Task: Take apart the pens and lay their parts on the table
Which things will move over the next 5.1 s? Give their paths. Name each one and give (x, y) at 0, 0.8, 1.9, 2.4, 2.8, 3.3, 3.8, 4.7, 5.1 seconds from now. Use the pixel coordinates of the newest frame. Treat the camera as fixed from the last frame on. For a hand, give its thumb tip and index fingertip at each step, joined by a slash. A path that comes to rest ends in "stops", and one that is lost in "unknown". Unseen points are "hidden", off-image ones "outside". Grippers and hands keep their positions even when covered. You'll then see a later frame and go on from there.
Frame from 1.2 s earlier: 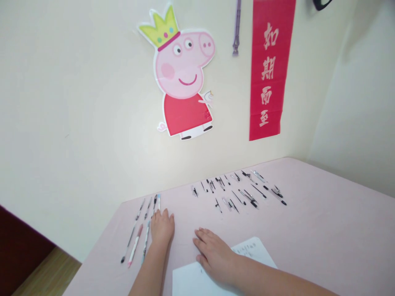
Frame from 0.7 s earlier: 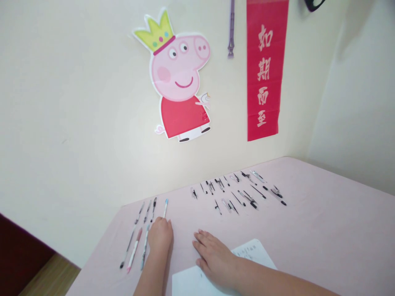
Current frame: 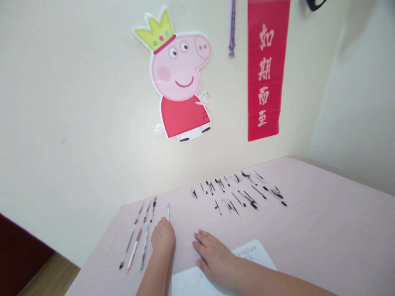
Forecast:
white pen barrel: (169, 215) (201, 229) (198, 233) (197, 232) (196, 232) (190, 231) (192, 230) (198, 235) (199, 234)
light blue pen cap: (169, 206) (209, 217) (202, 231) (202, 230) (203, 225) (204, 234) (207, 235) stops
left hand: (168, 223)/(167, 225) (194, 239)/(192, 243) (200, 234)/(204, 235) (199, 233)/(204, 234) (197, 234)/(200, 233) (194, 231)/(195, 229) (196, 230)/(198, 231) (200, 236)/(205, 237) (200, 235)/(205, 236)
right hand: (198, 262)/(192, 242) (210, 215)/(210, 220) (202, 229)/(200, 231) (201, 228)/(201, 231) (205, 224)/(204, 224) (207, 236)/(203, 234) (206, 238)/(202, 232) (204, 227)/(209, 239) (206, 231)/(207, 237)

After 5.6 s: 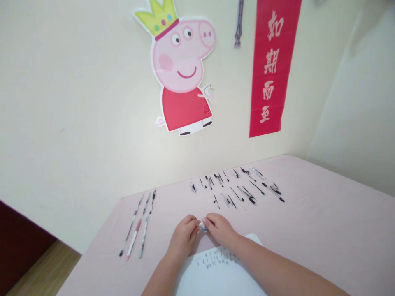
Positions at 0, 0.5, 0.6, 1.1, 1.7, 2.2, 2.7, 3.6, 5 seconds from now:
white pen barrel: (197, 225) (197, 225) (198, 225) (198, 226) (198, 225) (193, 222) (195, 221) (198, 224) (182, 219)
left hand: (199, 226)/(203, 227) (199, 226)/(203, 228) (199, 227)/(203, 228) (198, 227)/(202, 229) (197, 228)/(201, 228) (194, 224)/(198, 225) (195, 223)/(198, 224) (196, 227)/(200, 226) (182, 220)/(186, 216)
right hand: (203, 220)/(206, 229) (203, 222)/(204, 225) (203, 219)/(206, 228) (204, 226)/(203, 226) (204, 224)/(203, 226) (207, 220)/(204, 219) (205, 224)/(205, 227) (205, 226)/(200, 222) (217, 206)/(214, 206)

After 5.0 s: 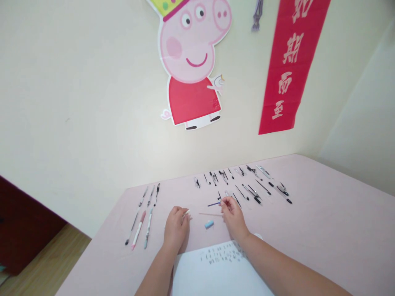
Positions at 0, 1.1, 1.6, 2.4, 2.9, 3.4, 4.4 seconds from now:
white pen barrel: (186, 215) (211, 229) (209, 226) (198, 221) (195, 217) (193, 214) hidden
dark ink refill: (214, 204) (208, 215) (206, 218) hidden hidden hidden hidden
left hand: (186, 215)/(190, 212) (205, 231)/(209, 232) (202, 225)/(207, 227) (195, 223)/(198, 217) (192, 220)/(195, 213) (190, 219)/(192, 209) (189, 217)/(191, 211)
right hand: (221, 205)/(218, 204) (214, 216)/(210, 218) (214, 219)/(211, 222) (210, 229)/(199, 219) (208, 231)/(196, 220) (202, 236)/(192, 219) (205, 212)/(202, 201)

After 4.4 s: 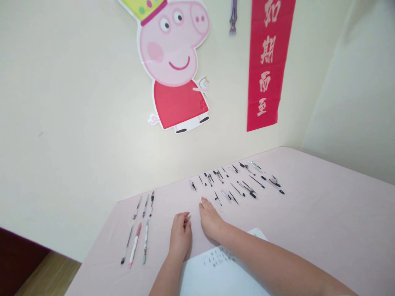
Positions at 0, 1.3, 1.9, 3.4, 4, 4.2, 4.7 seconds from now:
left hand: (188, 222)/(190, 215) (193, 231)/(195, 221) (198, 235)/(200, 227) (195, 235)/(197, 227) (196, 235)/(197, 227) (189, 229)/(190, 221) (159, 207)/(161, 204)
right hand: (204, 214)/(200, 203) (210, 222)/(204, 215) (207, 225)/(202, 212) (203, 230)/(202, 234) (204, 232)/(206, 238) (204, 232)/(206, 238) unknown

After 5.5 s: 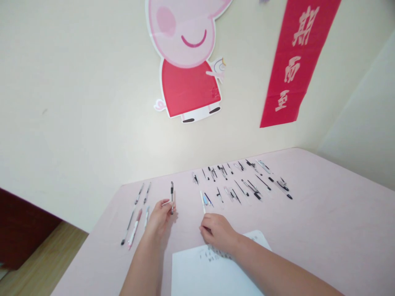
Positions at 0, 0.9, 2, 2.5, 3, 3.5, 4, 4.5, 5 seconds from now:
clear pen with black grip: (172, 200) (184, 216) (196, 221) (195, 223) (194, 226) stops
clear pen cap with black clip: (172, 185) (182, 198) (203, 217) (201, 219) hidden hidden hidden hidden (202, 222)
left hand: (173, 203)/(171, 201) (190, 218)/(189, 210) (199, 223)/(203, 219) (200, 224)/(204, 219) (200, 223)/(203, 222) (201, 223)/(203, 221) (200, 223)/(205, 222) (200, 224)/(205, 222) (201, 224)/(204, 218)
right hand: (203, 228)/(204, 234) (204, 231)/(205, 236) (203, 209)/(205, 216) (201, 215)/(203, 218) (200, 217)/(204, 220) (200, 216)/(204, 219) (200, 217)/(204, 220) (201, 217)/(205, 220) (202, 215)/(205, 219)

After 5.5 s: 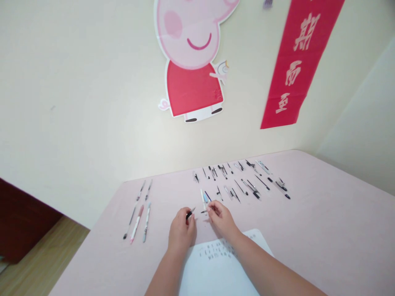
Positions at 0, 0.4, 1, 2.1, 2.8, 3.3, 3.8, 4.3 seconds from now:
clear pen with black grip: (188, 215) (188, 214) (192, 214) (197, 217) (195, 215) (195, 215) (194, 214) (189, 212)
clear pen cap with black clip: (205, 211) (198, 225) (200, 227) stops
left hand: (191, 216)/(192, 212) (189, 214)/(192, 216) (194, 215)/(196, 216) (198, 218)/(202, 216) (196, 217)/(199, 213) (197, 217)/(200, 214) (194, 216)/(197, 212) (191, 213)/(193, 210)
right hand: (207, 208)/(208, 211) (201, 228)/(198, 226) (202, 222)/(202, 219) (204, 213)/(205, 218) (204, 214)/(204, 215) (205, 213)/(206, 217) (208, 211)/(207, 211) (207, 222)/(201, 221)

